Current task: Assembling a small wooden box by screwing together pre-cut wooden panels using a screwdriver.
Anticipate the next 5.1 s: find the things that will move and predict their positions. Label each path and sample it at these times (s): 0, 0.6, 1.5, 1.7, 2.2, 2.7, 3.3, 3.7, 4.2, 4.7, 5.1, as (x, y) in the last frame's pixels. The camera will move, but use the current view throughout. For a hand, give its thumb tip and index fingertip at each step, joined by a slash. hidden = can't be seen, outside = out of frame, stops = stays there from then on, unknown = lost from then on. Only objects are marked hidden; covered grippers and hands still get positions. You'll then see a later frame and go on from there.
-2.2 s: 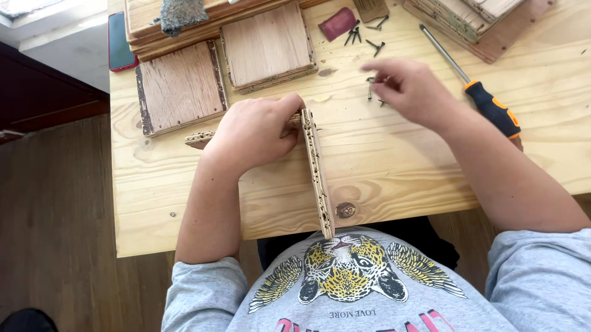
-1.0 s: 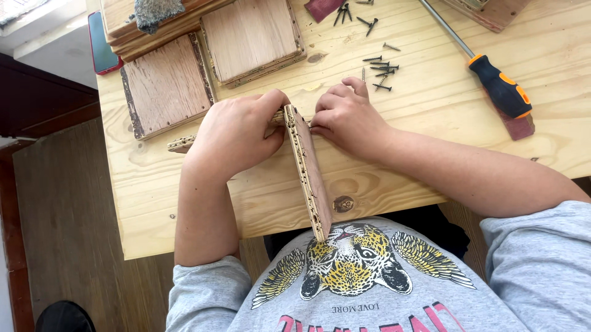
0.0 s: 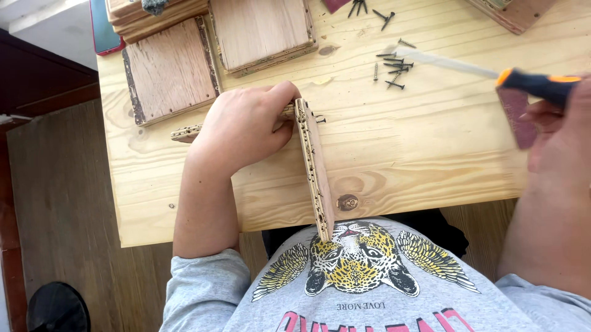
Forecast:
black and orange screwdriver: (505, 78) (431, 111) (424, 90) (424, 94) (422, 95) (420, 95) (420, 95) (419, 98) (418, 99) (417, 106) (418, 105)
right hand: (586, 83)/(567, 79) (491, 88)/(508, 90) (495, 72)/(491, 54) (485, 57)/(487, 70) (488, 68)/(491, 62) (490, 71)/(489, 62) (492, 81)/(487, 61) (502, 64)/(489, 65) (498, 83)/(493, 68) (488, 71)/(486, 89) (479, 88)/(488, 70)

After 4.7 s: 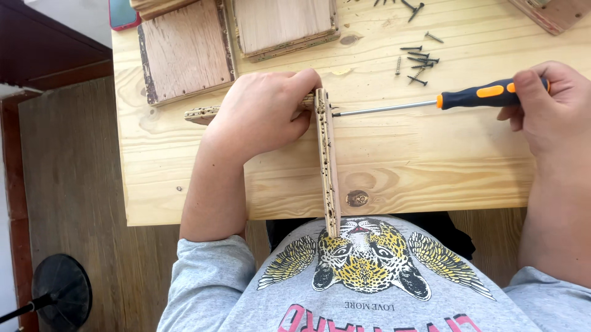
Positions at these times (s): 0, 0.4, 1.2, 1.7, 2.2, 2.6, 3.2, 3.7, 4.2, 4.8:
black and orange screwdriver: (441, 101) (444, 101) (447, 100) (430, 122) (471, 133) stops
black screw: (417, 80) (417, 80) (417, 80) (417, 80) (419, 74) (352, 98) (337, 106) (347, 93) (334, 93) (339, 93)
left hand: (298, 111)/(297, 98) (299, 111)/(304, 92) (296, 110)/(302, 91) (298, 113)/(290, 101) (302, 108)/(298, 98) (301, 109)/(298, 95) (301, 107)/(301, 92) (301, 106)/(304, 88) (301, 108)/(297, 95) (303, 106)/(303, 89)
right hand: (522, 69)/(518, 88) (511, 86)/(522, 68) (513, 90)/(524, 76) (464, 145)/(476, 126) (426, 79)/(431, 82) (362, 99)/(355, 97) (356, 106)/(343, 106) (361, 94)/(353, 92) (354, 93)/(343, 93) (344, 81)/(344, 73)

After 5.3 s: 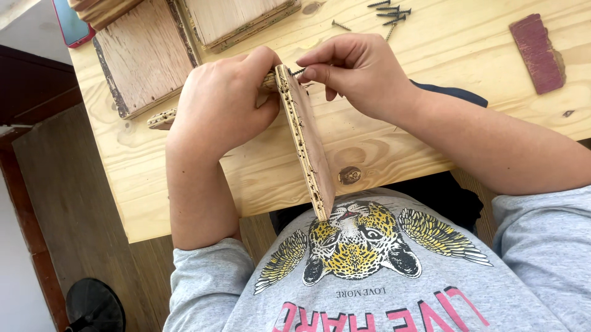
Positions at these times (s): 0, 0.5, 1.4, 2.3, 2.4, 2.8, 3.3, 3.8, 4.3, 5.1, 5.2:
black and orange screwdriver: (443, 91) (402, 89) (466, 60) (459, 36) (455, 33) (442, 38) (439, 39) (443, 23) (441, 25) (451, 19) (459, 25)
left hand: (264, 95)/(261, 77) (261, 100)/(259, 78) (261, 100)/(257, 83) (260, 101)/(259, 81) (262, 100)/(259, 81) (260, 100)/(261, 80) (260, 98)/(258, 81) (258, 102)/(254, 86) stops
right hand: (304, 71)/(300, 64) (399, 102)/(411, 47) (565, 48)/(535, 42) outside/(522, 6) outside outside (508, 11)/outside outside outside outside outside/(511, 0)

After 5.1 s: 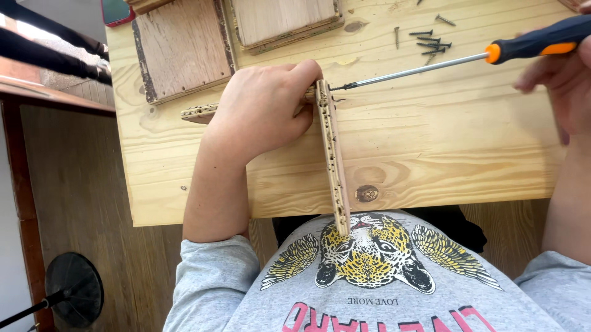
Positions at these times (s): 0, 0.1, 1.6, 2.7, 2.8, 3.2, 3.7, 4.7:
black and orange screwdriver: (493, 53) (499, 60) (506, 59) (490, 63) (493, 64) (489, 65) stops
right hand: (588, 36)/(573, 15) (590, 48)/(552, 45) (570, 68)/(550, 63) outside/(574, 24) outside/(581, 30) outside/(579, 33) outside/(575, 40) (589, 47)/(572, 46)

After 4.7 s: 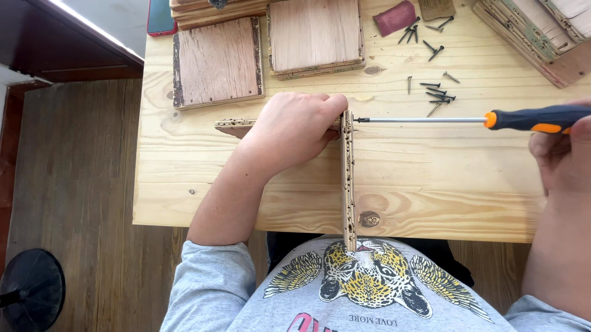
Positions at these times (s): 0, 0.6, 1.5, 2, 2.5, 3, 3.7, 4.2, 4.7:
black and orange screwdriver: (490, 120) (485, 116) (487, 118) (482, 119) (484, 116) (487, 122) (485, 117) (481, 122) (478, 118)
right hand: (578, 113)/(563, 111) (567, 116)/(560, 98) (580, 115)/(564, 104) (571, 115)/(558, 105) (574, 125)/(558, 100) (582, 119)/(563, 113) (582, 118)/(559, 98) (581, 115)/(558, 110) (561, 124)/(557, 100)

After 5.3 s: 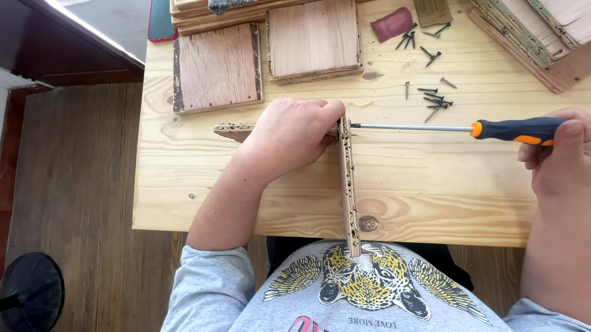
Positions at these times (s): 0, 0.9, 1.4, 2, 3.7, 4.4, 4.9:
black and orange screwdriver: (477, 129) (507, 138) (539, 147) (541, 139) (545, 112) (396, 156) (398, 193)
plywood panel with pitted edges: (349, 185) (351, 181) (370, 169) stops
plywood panel with pitted edges: (236, 131) (237, 128) (307, 113) stops
plywood panel with green-marked edge: (313, 39) (313, 39) (313, 39) (318, 29) (261, 248) (312, 227) (316, 242)
left hand: (324, 135)/(321, 125) (330, 133)/(322, 120) (343, 113)/(348, 82) (303, 79)/(313, 35) (205, 254)/(220, 229) (284, 230)/(287, 214) (310, 271)/(311, 209)
right hand: (576, 126)/(547, 122) outside/(585, 143) outside outside (561, 166)/(556, 169) (415, 200)/(438, 168) (362, 271)/(399, 188)

